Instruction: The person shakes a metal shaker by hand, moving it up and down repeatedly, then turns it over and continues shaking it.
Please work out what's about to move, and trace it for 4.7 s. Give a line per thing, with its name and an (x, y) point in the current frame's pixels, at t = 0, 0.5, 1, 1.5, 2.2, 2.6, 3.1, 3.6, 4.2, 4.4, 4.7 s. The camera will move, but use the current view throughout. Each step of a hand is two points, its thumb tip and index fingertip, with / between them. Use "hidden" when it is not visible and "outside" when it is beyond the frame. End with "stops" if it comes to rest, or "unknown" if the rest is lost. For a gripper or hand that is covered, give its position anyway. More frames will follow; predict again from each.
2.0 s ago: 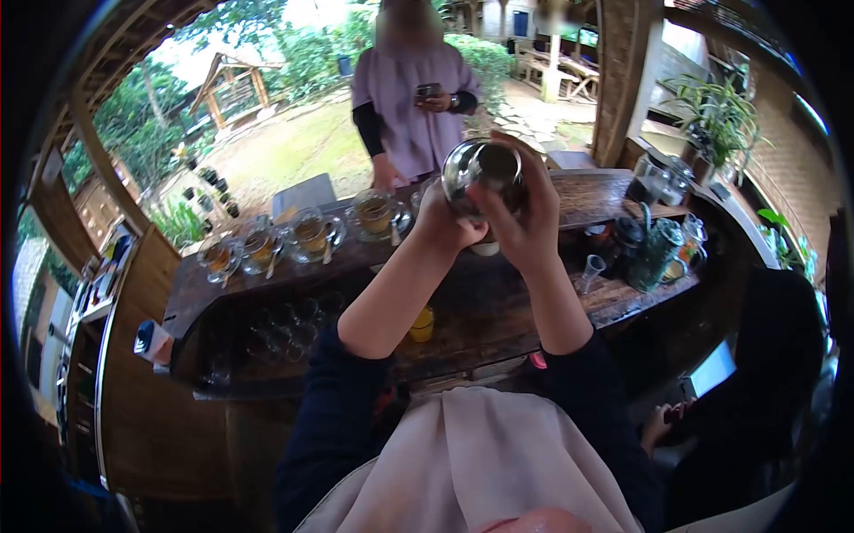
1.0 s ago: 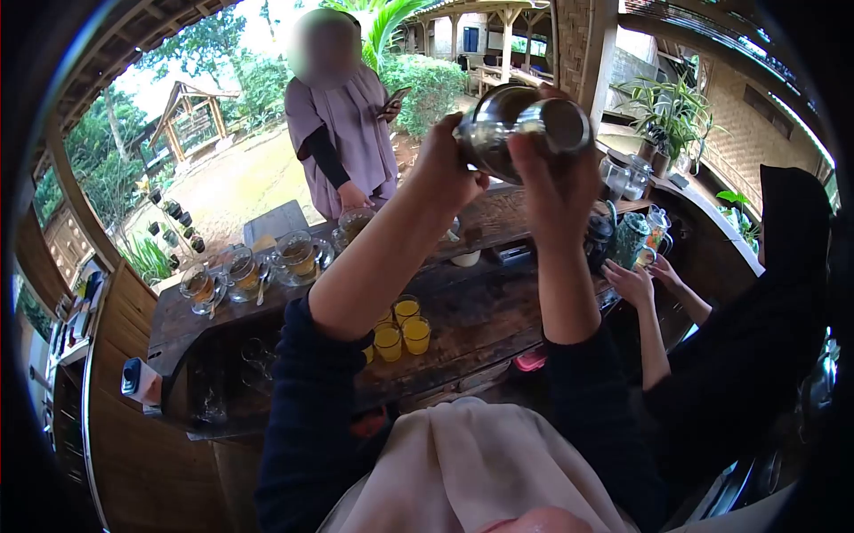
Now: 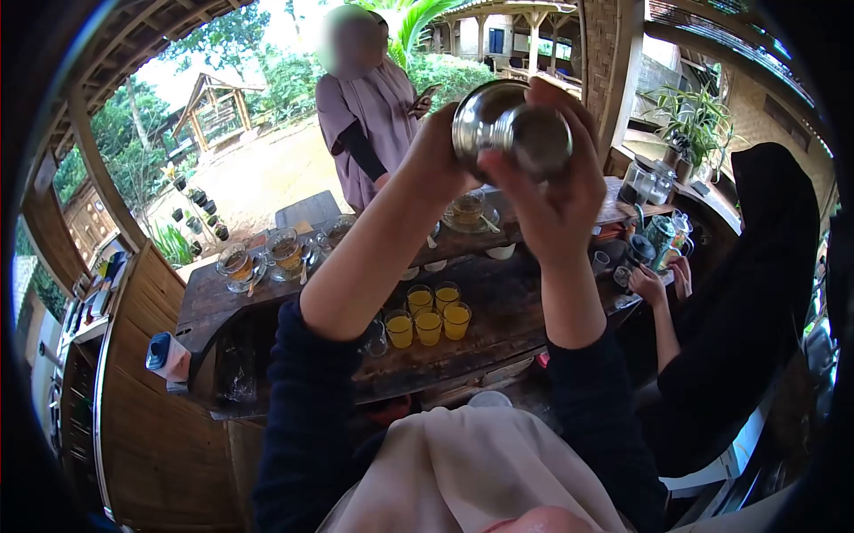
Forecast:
stainless steel cocktail shaker: (508, 132) (555, 141) (607, 165) (639, 228) (625, 210) (596, 301) (486, 338) (427, 361) (372, 326) (413, 395) (403, 339)
left hand: (499, 105)/(515, 105) (522, 97)/(550, 92) (581, 99)/(609, 103) (582, 119)/(624, 131) (592, 124)/(629, 145) (519, 236)/(574, 177) (408, 274)/(464, 233) (335, 309)/(392, 264) (332, 321)/(356, 300) (327, 332)/(379, 302) (348, 320)/(384, 306)
right hand: (488, 160)/(528, 98) (554, 154)/(591, 106) (611, 187)/(643, 158) (623, 273)/(674, 237) (597, 249)/(642, 228) (564, 357)/(597, 362) (501, 403)/(511, 410) (472, 442)/(482, 449) (389, 365)/(369, 310) (465, 469)/(464, 482) (427, 374)/(411, 328)

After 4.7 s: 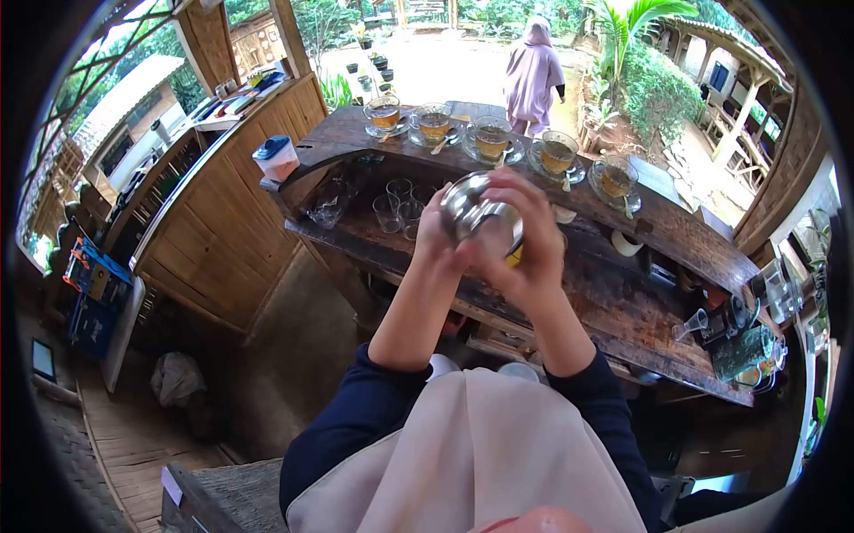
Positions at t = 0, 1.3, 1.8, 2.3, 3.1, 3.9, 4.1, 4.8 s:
stainless steel cocktail shaker: (480, 215) (558, 250) (740, 287) (802, 389) (757, 487) (747, 310) (717, 323) (509, 147)
left hand: (446, 181)/(484, 183) (519, 135)/(587, 154) (732, 158)/(761, 190) unknown
right hand: (476, 248)/(489, 195) (533, 333)/(533, 343) (725, 354)/(761, 360) unknown

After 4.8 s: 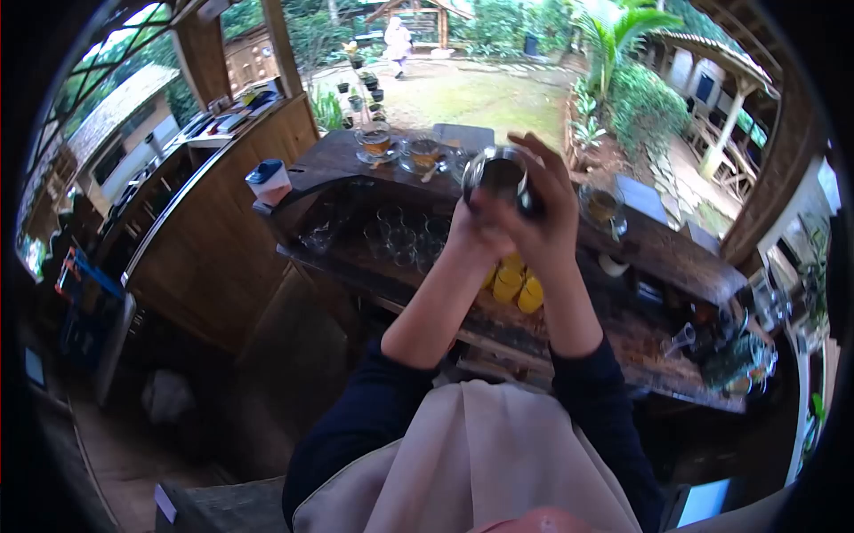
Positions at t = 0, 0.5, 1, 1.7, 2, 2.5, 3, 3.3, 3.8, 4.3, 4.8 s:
stainless steel cocktail shaker: (499, 181) (447, 196) (481, 178) (431, 290) (434, 220) (492, 224) (489, 232) (487, 309) (488, 313) (518, 321) (511, 303)
left hand: (479, 175)/(504, 175) (409, 184)/(443, 168) (455, 175)/(478, 166) (348, 200)/(449, 159) (405, 194)/(437, 178) (439, 192)/(481, 182) (452, 222)/(487, 207) (433, 218)/(493, 207) (435, 216)/(491, 196) (480, 233)/(516, 215) (463, 216)/(513, 203)
right hand: (481, 207)/(502, 169) (442, 219)/(449, 167) (465, 215)/(476, 170) (428, 373)/(430, 399) (426, 260)/(433, 201) (491, 256)/(516, 203) (478, 262)/(505, 211) (485, 346)/(492, 294) (473, 374)/(495, 374) (508, 396)/(524, 390) (496, 375)/(506, 367)

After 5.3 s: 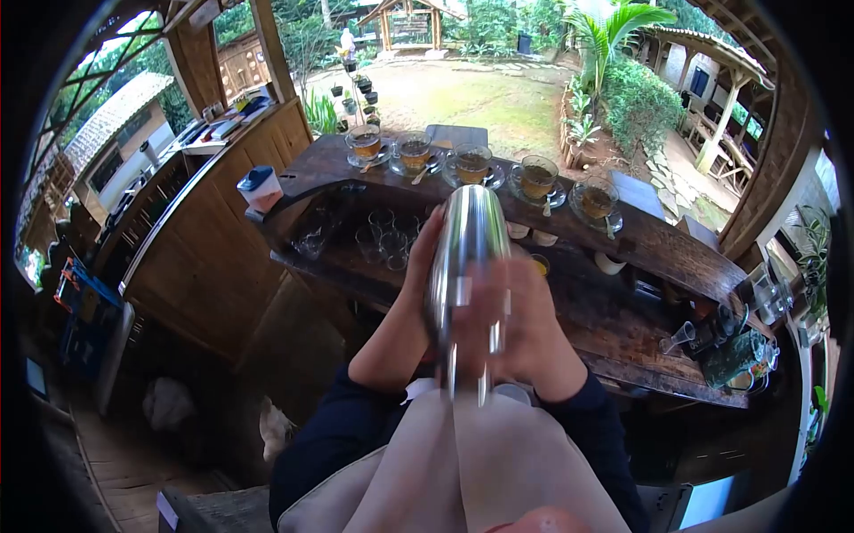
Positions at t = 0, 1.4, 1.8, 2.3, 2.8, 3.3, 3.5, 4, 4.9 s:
stainless steel cocktail shaker: (468, 282) (653, 202) (654, 196) (697, 263) (748, 256) (763, 212) (714, 304) (722, 382) (570, 317)
left hand: (434, 213)/(479, 206) (657, 118)/(709, 111) (615, 77)/(753, 85) (745, 121)/(803, 181) (795, 160)/(812, 209) (784, 177)/(799, 219) (783, 209)/(802, 230) (784, 261)/(788, 272) (593, 181)/(624, 187)
right hand: (457, 354)/(454, 332) (556, 281)/(528, 282) (556, 298)/(511, 271) (547, 333)/(525, 306) (683, 290)/(666, 242) (738, 226)/(774, 166) (613, 362)/(583, 333) (610, 429)/(587, 455) (527, 388)/(497, 422)

